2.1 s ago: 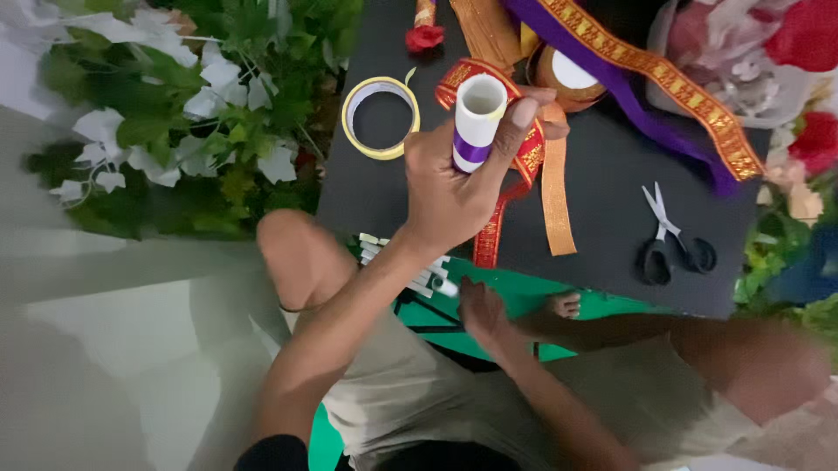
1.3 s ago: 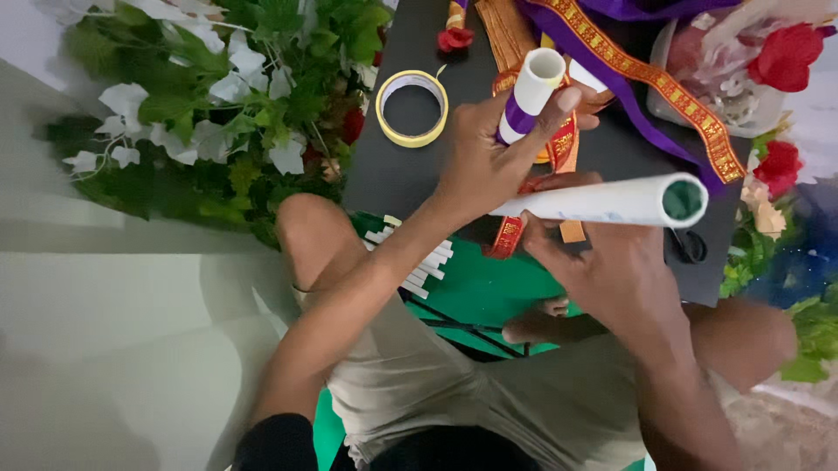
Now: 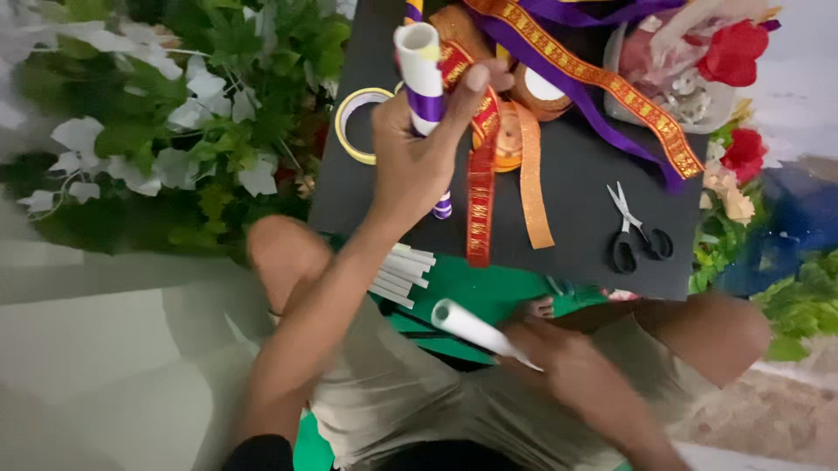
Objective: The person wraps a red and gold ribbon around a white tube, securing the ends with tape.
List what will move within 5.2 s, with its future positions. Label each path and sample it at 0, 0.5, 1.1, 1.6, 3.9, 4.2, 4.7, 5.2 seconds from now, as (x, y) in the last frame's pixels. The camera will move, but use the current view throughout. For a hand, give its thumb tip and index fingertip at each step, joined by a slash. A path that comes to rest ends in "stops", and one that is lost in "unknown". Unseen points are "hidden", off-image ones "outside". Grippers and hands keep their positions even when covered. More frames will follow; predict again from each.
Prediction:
white tube with purple spiral stripes: (428, 115) (502, 129) (532, 100) (545, 53) (480, 125) (492, 152) (528, 173) (517, 177)
plain white tube: (484, 335) (461, 296) (448, 306) stops
red and gold ribbon: (484, 131) (570, 119) (603, 91) (576, 78) (738, 280) (653, 182) (579, 171) (577, 182)
left hand: (483, 85)/(506, 75) (587, 53)/(597, 58) outside outside (517, 18)/(532, 89) (523, 63)/(536, 127) (570, 115)/(545, 165) (583, 139)/(547, 182)
right hand: (502, 360)/(511, 345) (459, 288)/(460, 289) (446, 282)/(456, 273) (455, 373)/(472, 370) outside/(816, 157) (672, 139)/(657, 132) (597, 126)/(624, 111) (602, 136)/(627, 112)

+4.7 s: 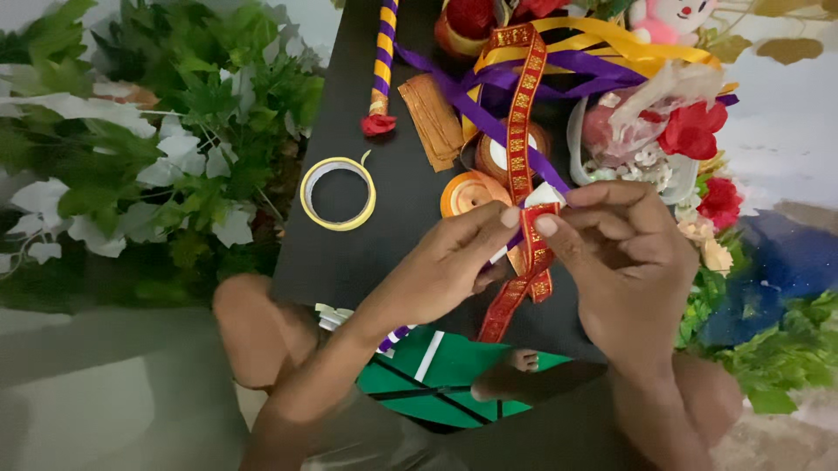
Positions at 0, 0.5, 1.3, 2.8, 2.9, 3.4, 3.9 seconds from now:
white tube with purple spiral stripes: (477, 266) (466, 267) (440, 272) (362, 245) (362, 243) (376, 255) (396, 264)
red and gold ribbon: (530, 262) (528, 273) (516, 284) (423, 270) (423, 267) (445, 282) (473, 285)
small piece of tape: hidden hidden hidden (369, 323) (366, 322) (471, 333) (518, 238)
left hand: (514, 212)/(495, 256) (528, 236)/(499, 270) (525, 248)/(528, 238) (417, 227)/(459, 211) (417, 226)/(454, 219) (460, 244)/(463, 228) (496, 257)/(459, 265)
right hand: (545, 219)/(572, 204) (552, 226)/(576, 203) (549, 238)/(552, 209) (374, 324)/(371, 332) (372, 324)/(368, 333) (483, 337)/(490, 336) (529, 241)/(516, 235)

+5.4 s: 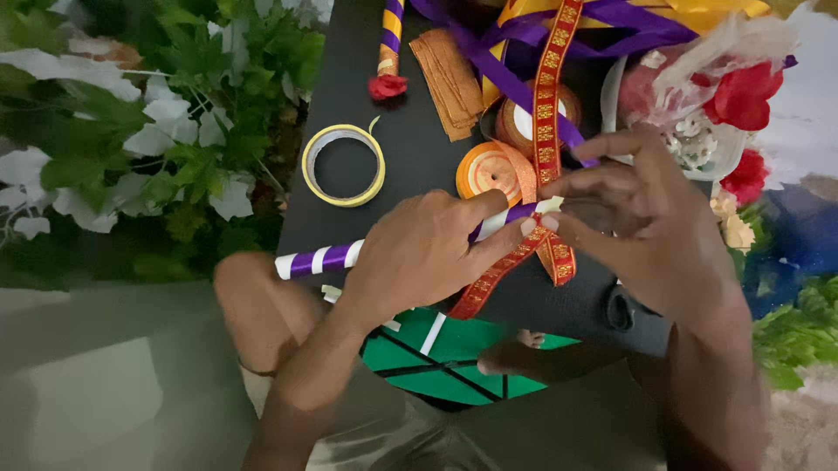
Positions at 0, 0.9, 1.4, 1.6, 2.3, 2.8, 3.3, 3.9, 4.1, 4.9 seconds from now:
white tube with purple spiral stripes: (419, 237) (429, 242) (431, 241) (434, 238) (437, 237) (442, 238) (454, 242) (477, 243) stops
red and gold ribbon: (498, 268) (502, 278) (507, 276) (511, 273) (514, 268) (518, 269) (523, 272) (538, 237) (560, 234) (559, 234)
small piece of tape: (551, 204) (564, 203) (566, 200) (564, 195) (568, 186) (568, 190) (573, 189) (550, 149) (546, 146) (556, 153)
left hand: (529, 233)/(498, 218) (541, 231)/(505, 209) (545, 229)/(509, 210) (538, 224)/(508, 204) (542, 224)/(507, 210) (546, 227)/(511, 213) (548, 221)/(539, 206) (533, 173)/(509, 218) (531, 166)/(520, 218) (518, 154)/(513, 230)
right hand: (553, 220)/(569, 171) (588, 202)/(572, 173) (575, 194)/(575, 203) (574, 190)/(564, 200) (569, 203)/(568, 196) (576, 190)/(567, 197) (572, 201)/(572, 198) (554, 196)/(566, 207) (553, 192)/(559, 207) (550, 190)/(555, 205)

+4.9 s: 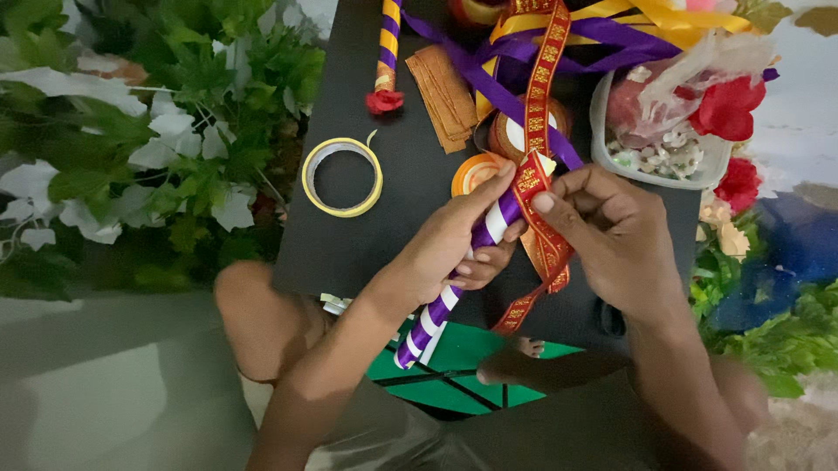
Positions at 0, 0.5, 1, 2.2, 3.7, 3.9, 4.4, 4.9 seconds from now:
small piece of tape: (545, 164) (547, 170) (550, 168) (530, 150) (554, 155) (542, 146) (543, 149) (545, 152)
left hand: (509, 165)/(505, 239) (514, 174)/(502, 246) (517, 169)/(526, 252) (489, 169)/(502, 229) (523, 183)/(521, 237) (508, 172)/(511, 232) (505, 166)/(513, 237) (506, 169)/(508, 243)
right hand: (540, 199)/(546, 214) (538, 200)/(549, 210) (521, 202)/(518, 206) (531, 200)/(530, 216) (529, 202)/(523, 208) (530, 208)/(531, 216) (516, 199)/(517, 209) (514, 205)/(508, 204)

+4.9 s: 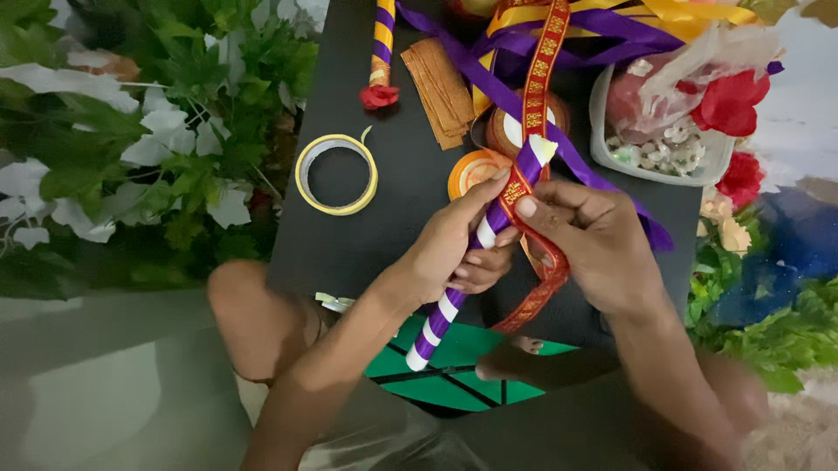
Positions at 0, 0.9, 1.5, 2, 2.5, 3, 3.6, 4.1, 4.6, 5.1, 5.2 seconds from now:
white tube with purple spiral stripes: (479, 249) (494, 237) (480, 235) (482, 243) (492, 245) (503, 231) (480, 216) (483, 225) (486, 235) (497, 225) (509, 210)
small piece of tape: (542, 149) (552, 137) (528, 120) (536, 127) (541, 131) (556, 123) (535, 96) (548, 105) (560, 119) (575, 111) (584, 103)
left hand: (502, 166)/(504, 242) (513, 177)/(519, 239) (491, 158)/(500, 232) (494, 159)/(495, 239) (502, 168)/(513, 251) (515, 173)/(520, 240) (483, 152)/(493, 227) (484, 155)/(491, 233) (492, 170)/(481, 244) (505, 160)/(519, 246) (507, 165)/(523, 241)
right hand: (511, 203)/(504, 202) (523, 187)/(516, 194) (528, 201)/(524, 211) (524, 210)/(521, 200) (518, 208)/(510, 208) (520, 197)/(515, 199) (525, 206)/(518, 209) (524, 205)/(520, 204) (520, 218)/(511, 213) (532, 210)/(520, 199) (536, 202)/(528, 196)

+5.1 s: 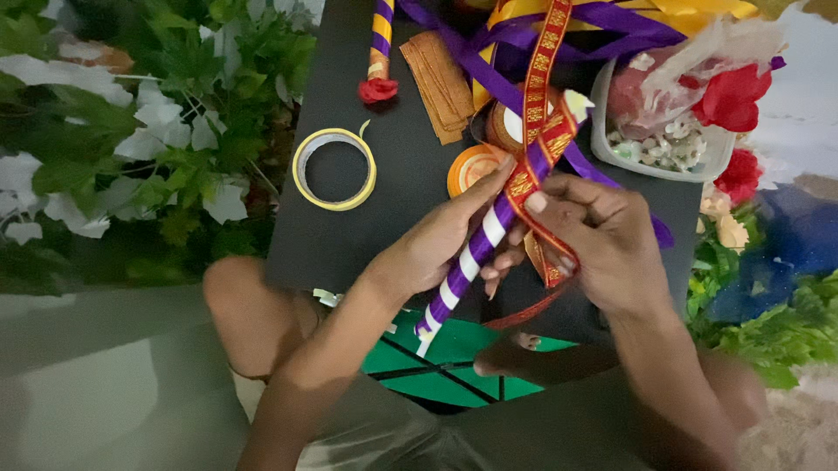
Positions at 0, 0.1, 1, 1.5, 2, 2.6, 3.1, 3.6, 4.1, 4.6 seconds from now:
white tube with purple spiral stripes: (498, 220) (509, 205) (494, 199) (499, 206) (503, 212) (534, 196) (523, 193) (512, 189) (514, 195) (533, 181)
red and gold ribbon: (543, 233) (549, 226) (537, 228) (536, 229) (541, 232) (560, 220) (544, 222) (540, 224) (542, 227) (553, 221)
small piece of tape: (577, 105) (586, 96) (545, 77) (569, 83) (575, 88) (612, 80) (592, 77) (575, 62) (578, 65) (611, 59)
left hand: (506, 154)/(519, 241) (508, 160)/(524, 236) (494, 153)/(499, 225) (491, 162)/(493, 230) (497, 164)/(495, 239) (530, 197)/(547, 221) (514, 177)/(525, 230) (500, 164)/(515, 226) (501, 168)/(507, 234) (521, 168)/(522, 237)
right hand: (532, 205)/(521, 194) (537, 198)/(528, 191) (528, 194)/(522, 207) (526, 201)/(526, 201) (526, 203)/(511, 197) (553, 193)/(546, 193) (537, 187)/(532, 194) (532, 192)/(528, 207) (526, 201)/(518, 195) (539, 189)/(534, 186)

